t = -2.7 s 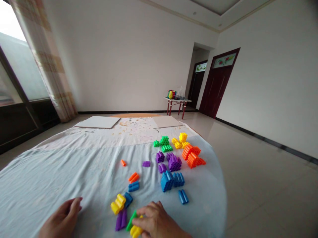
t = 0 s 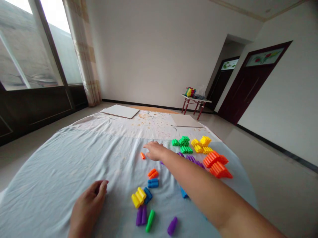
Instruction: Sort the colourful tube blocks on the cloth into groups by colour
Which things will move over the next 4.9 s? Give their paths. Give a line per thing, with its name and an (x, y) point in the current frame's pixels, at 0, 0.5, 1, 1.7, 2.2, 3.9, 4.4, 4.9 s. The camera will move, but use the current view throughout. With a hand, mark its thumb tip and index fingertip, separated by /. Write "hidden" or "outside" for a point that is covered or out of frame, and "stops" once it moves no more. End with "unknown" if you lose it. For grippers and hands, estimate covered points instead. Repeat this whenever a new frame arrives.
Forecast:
stacked yellow tube block: (139, 197) (139, 197) (139, 197) (139, 197) (130, 199) (199, 141) hidden hidden
single orange tube block: (143, 156) (148, 157) hidden hidden (149, 178) stops
right hand: (146, 154)/(143, 148) (148, 161)/(149, 158) (152, 161)/(151, 159) (128, 205)/(137, 192) (130, 207)/(125, 193) (203, 146)/(198, 140) (203, 147)/(198, 143) (186, 163)/(182, 161)

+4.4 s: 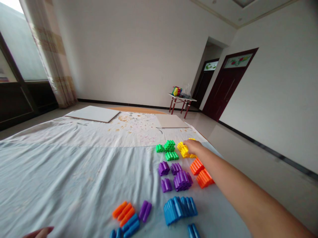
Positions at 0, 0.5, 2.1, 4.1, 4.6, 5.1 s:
double orange tube block: (126, 214) (126, 214) (126, 214) (226, 171) (215, 177) hidden
right hand: (189, 153)/(184, 147) (169, 184)/(164, 180) (145, 230)/(134, 215) (230, 177)/(227, 171) (214, 181)/(212, 175) (219, 202)/(213, 197)

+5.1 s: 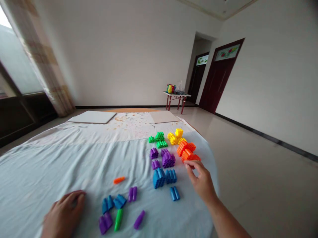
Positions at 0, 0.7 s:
right hand: (187, 167)/(184, 165) (125, 193)/(118, 188)

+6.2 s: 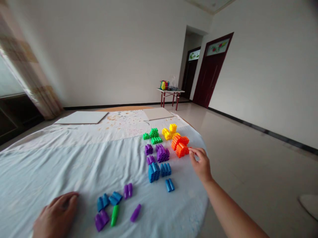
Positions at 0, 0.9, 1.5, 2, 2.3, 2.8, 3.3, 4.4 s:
double purple tube block: (128, 191) (125, 196) (120, 197) (159, 139) (157, 148) hidden hidden hidden
double blue tube block: (116, 198) (116, 198) (116, 198) (116, 198) (116, 198) (116, 198) (116, 198) (169, 167)
right hand: (191, 153)/(187, 151) (131, 196)/(120, 192) (126, 202)/(118, 193) (159, 143)/(158, 141) (159, 147)/(159, 146) (148, 142)/(147, 140) (112, 205)/(109, 199) (168, 167)/(169, 161)

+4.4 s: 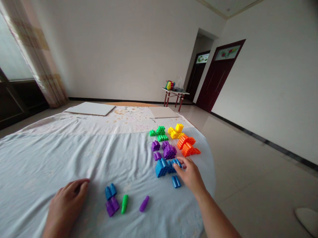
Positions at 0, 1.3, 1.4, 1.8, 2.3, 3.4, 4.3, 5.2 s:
double blue tube block: (177, 163) (181, 182) stops
double blue tube block: (110, 192) (110, 192) (111, 191) (124, 189) (177, 180) (174, 181) stops
double purple tube block: (112, 206) (112, 206) (112, 206) (112, 206) (112, 206) (114, 203) (169, 138) (166, 143)
right hand: (176, 163)/(177, 158) (114, 199)/(113, 193) (107, 199)/(110, 190) (120, 201)/(123, 184) (176, 184)/(179, 179) (112, 217)/(109, 200) (172, 141)/(164, 136) (166, 137)/(160, 134)

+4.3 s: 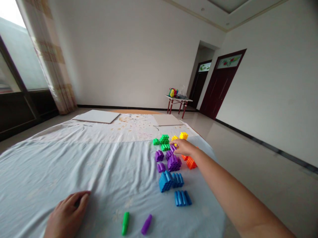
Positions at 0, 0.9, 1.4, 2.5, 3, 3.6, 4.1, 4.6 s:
double purple tube block: (173, 147) (170, 153) hidden hidden hidden hidden hidden hidden
single purple tube block: (147, 224) (147, 224) (148, 226) (181, 158) (178, 158) hidden hidden hidden
single green tube block: (125, 223) (125, 223) (125, 223) (125, 223) (125, 223) (125, 223) (124, 224) (129, 217)
right hand: (176, 151)/(169, 146) (171, 147)/(164, 143) (149, 236)/(143, 226) (184, 162)/(176, 152) (182, 164)/(174, 153) (142, 223)/(133, 208) (127, 226)/(124, 221) (127, 235)/(124, 213)

